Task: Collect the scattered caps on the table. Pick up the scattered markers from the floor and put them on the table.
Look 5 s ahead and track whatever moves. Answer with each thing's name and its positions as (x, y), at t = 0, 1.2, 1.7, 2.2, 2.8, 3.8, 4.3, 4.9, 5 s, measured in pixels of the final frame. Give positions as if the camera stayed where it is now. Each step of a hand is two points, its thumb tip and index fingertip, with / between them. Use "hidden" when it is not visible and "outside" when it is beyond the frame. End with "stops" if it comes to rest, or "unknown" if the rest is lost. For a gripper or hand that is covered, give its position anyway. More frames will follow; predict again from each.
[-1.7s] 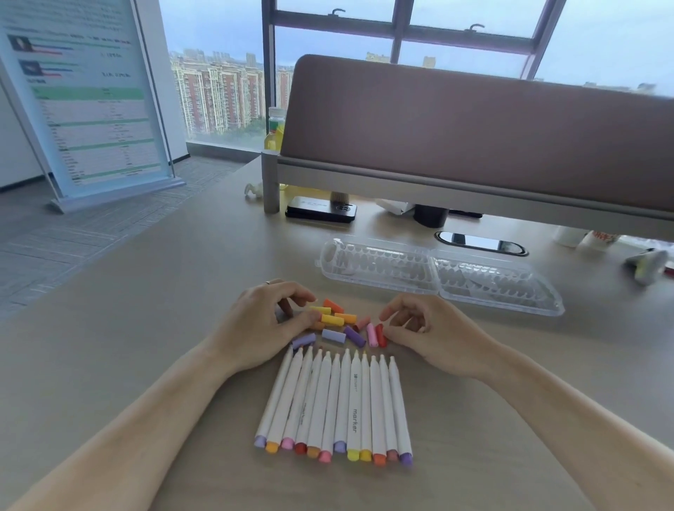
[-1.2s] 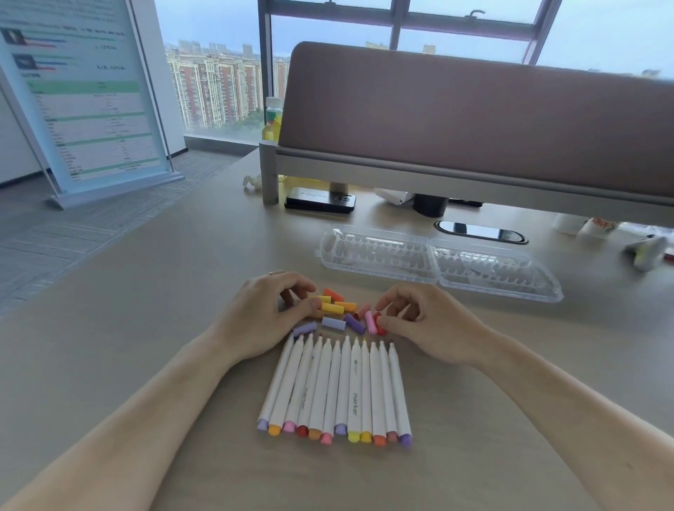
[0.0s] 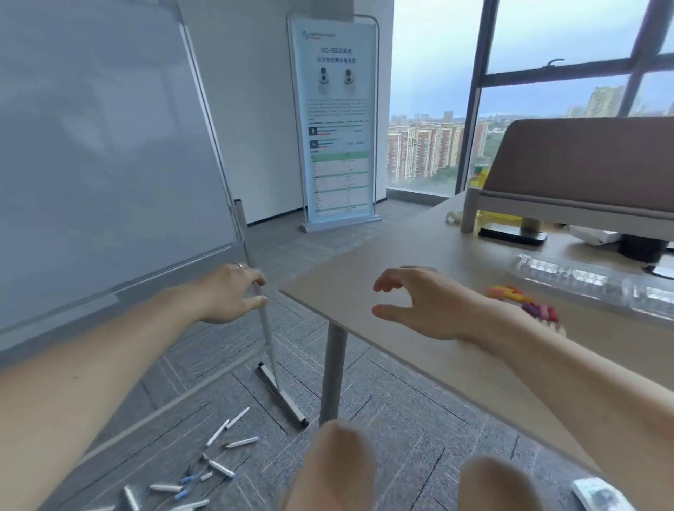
white marker with teal end: hidden outside outside outside hidden outside outside (161, 493) (163, 493)
white marker with light green end: (131, 498) (131, 498) (131, 498) (131, 498) (131, 498) (131, 498) (131, 498) outside outside
left hand: (267, 299)/(263, 283) (80, 380)/(72, 366) (84, 403)/(72, 390) (47, 496)/(40, 488) outside outside outside outside outside
right hand: (372, 308)/(374, 288) (151, 360)/(158, 339) (153, 376)/(158, 361) (152, 419)/(155, 408) (147, 500)/(149, 490) outside (130, 510)/outside (157, 491)/(152, 494) (156, 490)/(153, 496)

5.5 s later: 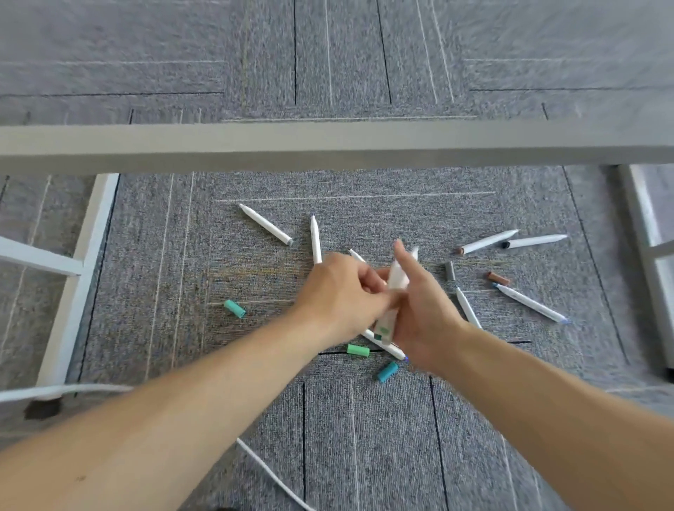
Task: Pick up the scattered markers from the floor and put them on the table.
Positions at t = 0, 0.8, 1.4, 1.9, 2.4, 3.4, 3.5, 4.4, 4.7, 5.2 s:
white marker with gray end: (265, 224) (284, 224) hidden hidden hidden hidden hidden hidden hidden hidden
white marker with navy end: (316, 240) (316, 240) (316, 240) (398, 257) hidden hidden hidden hidden hidden hidden
white marker with dark brown end: (357, 256) (357, 256) (357, 256) (357, 256) (384, 287) hidden hidden hidden hidden hidden
white marker with blue end: (385, 346) (385, 346) (385, 346) (385, 346) (385, 346) (385, 346) (376, 339) (518, 383) hidden hidden
white marker with green end: (405, 345) (405, 345) (405, 345) (405, 345) (405, 345) (405, 345) (405, 345) (405, 345) (410, 346) (419, 349)
bunch of white markers: (395, 293) (443, 301) (475, 303) (477, 306) (515, 318) (535, 335) (537, 345) (550, 412) (548, 395) (570, 415)
left hand: (407, 290)/(384, 302) (290, 237)/(275, 249) (377, 255)/(372, 269) (401, 262)/(397, 254) (401, 258)/(383, 277) (380, 324)/(359, 355) (378, 331)/(357, 365) (538, 383)/(527, 387) (483, 346)/(482, 351) (421, 339)/(414, 347)
right hand: (386, 242)/(357, 279) (421, 273)/(413, 286) (455, 264)/(451, 288) (483, 253)/(451, 282) (493, 274)/(488, 297) (516, 295)/(503, 307) (525, 304)/(506, 316) (556, 351)/(499, 376) (522, 344)/(513, 362) (547, 362)/(532, 376)

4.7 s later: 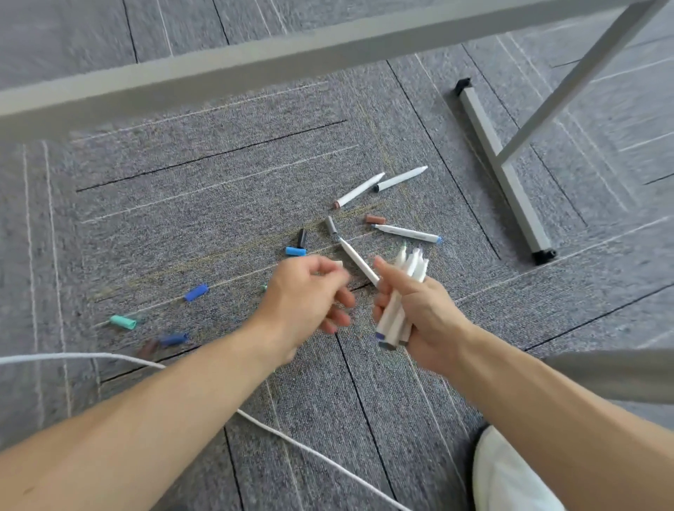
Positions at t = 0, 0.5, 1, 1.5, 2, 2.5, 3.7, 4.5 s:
white marker with green end: (294, 296) (307, 301) hidden hidden hidden hidden hidden hidden
white marker with sky blue end: (359, 261) (359, 261) (359, 261) (353, 275) (454, 284) (471, 290) hidden hidden
white marker with pale blue end: (408, 233) (408, 233) (408, 233) (408, 233) (408, 233) (422, 243) hidden hidden
white marker with reddish brown end: (359, 191) (359, 191) (359, 191) (359, 191) (359, 191) (359, 191) (366, 185) (494, 259)
bunch of white markers: (402, 298) (427, 310) (451, 286) (478, 295) (479, 285) (502, 288) (508, 288) (506, 271)
left hand: (344, 276)/(346, 281) (308, 292)/(304, 302) (417, 254)/(406, 262) (364, 258)/(351, 266) (434, 235)/(427, 246) (428, 239)/(427, 238) (354, 187)/(348, 171) (508, 263)/(487, 267)
right hand: (369, 261)/(372, 281) (395, 271)/(398, 290) (424, 244)/(415, 270) (463, 247)/(450, 273) (458, 248)/(447, 268) (476, 256)/(471, 270) (489, 251)/(475, 270) (490, 231)/(470, 253)

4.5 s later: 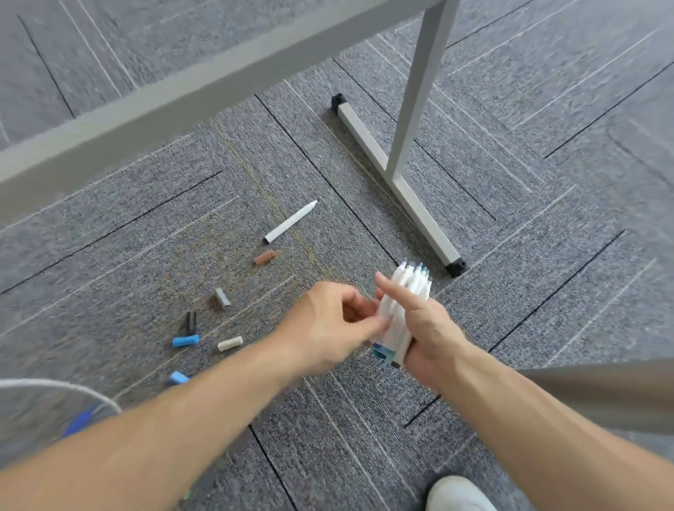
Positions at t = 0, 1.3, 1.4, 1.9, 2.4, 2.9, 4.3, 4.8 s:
left hand: (392, 314)/(378, 318) (283, 270)/(272, 252) (265, 276)/(249, 254) unknown
right hand: (370, 278)/(366, 298) (374, 296)/(381, 303) (366, 301)/(377, 307) unknown

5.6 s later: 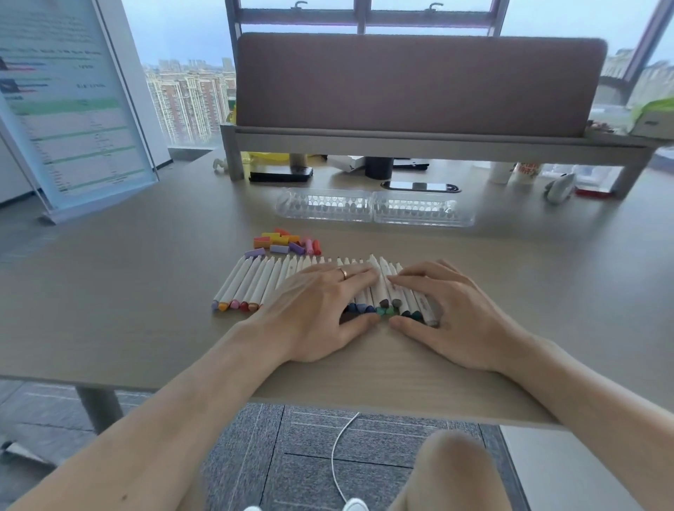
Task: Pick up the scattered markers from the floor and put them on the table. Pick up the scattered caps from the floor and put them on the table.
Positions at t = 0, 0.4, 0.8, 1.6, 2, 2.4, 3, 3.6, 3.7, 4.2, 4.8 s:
bunch of white markers: (388, 290) (391, 292) (393, 292) (401, 291) (400, 291) (396, 290) (396, 289) (361, 282) (361, 282) (361, 282) hidden
left hand: (382, 308)/(380, 257) (388, 308)/(387, 263) (389, 309)/(389, 268) (389, 302)/(404, 266) (386, 301)/(405, 273) (395, 310)/(399, 264) (404, 308)/(404, 269) (339, 292)/(332, 256) (270, 276)/(264, 239) outside unknown
right hand: (391, 318)/(388, 278) (419, 327)/(394, 286) (412, 319)/(399, 286) (434, 326)/(407, 289) (442, 322)/(408, 289) (412, 315)/(402, 293) (410, 314)/(405, 293) (367, 302)/(364, 257) (332, 294)/(328, 246) outside outside

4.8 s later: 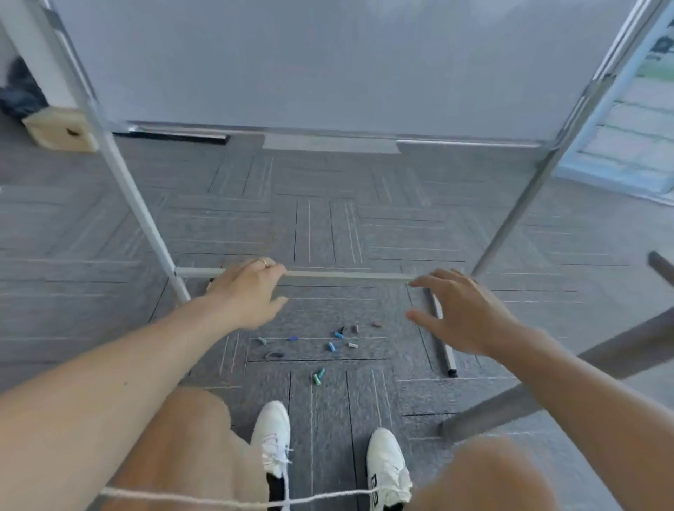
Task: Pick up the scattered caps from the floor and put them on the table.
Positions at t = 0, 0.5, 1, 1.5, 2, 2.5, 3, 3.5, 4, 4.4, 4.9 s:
mint green cap: (261, 340) (261, 340) (261, 340) (261, 340) (276, 342) (331, 336) (330, 346) (339, 351) (348, 355) (355, 358) hidden
dark brown cap: hidden (270, 351) (270, 351) (291, 349) (311, 347) (331, 345) (327, 352) (338, 357) hidden hidden hidden
navy cap: (278, 355) (278, 355) (278, 355) (278, 355) (278, 355) (299, 348) (320, 342) (342, 357) (352, 359) (351, 362) hidden
royal blue cap: (293, 338) (293, 338) (293, 338) (293, 338) (293, 338) (293, 338) (296, 339) (298, 339) (353, 354) (355, 357) (358, 361)
light green cap: (316, 379) (316, 379) (316, 379) (316, 379) (316, 379) (316, 379) (316, 379) (316, 379) (316, 379) (326, 373) (353, 358)
left hand: (288, 295)/(285, 269) (275, 311)/(273, 297) (265, 348)/(266, 330) (272, 353)/(272, 340) (274, 346)/(277, 345) (297, 339)/(295, 335) (320, 343)/(318, 340) (297, 341)/(297, 337) (327, 367)/(330, 354) (328, 372)/(329, 365) (354, 358)/(353, 354)
right hand: (403, 310)/(408, 278) (353, 313)/(355, 295) (339, 335)/(341, 321) (324, 341)/(324, 326) (315, 330)/(315, 337) (331, 335)/(327, 337) (328, 339)/(323, 342) (341, 345)/(335, 347) (352, 348)/(348, 350) (351, 350)/(345, 350) (357, 350)/(348, 353)

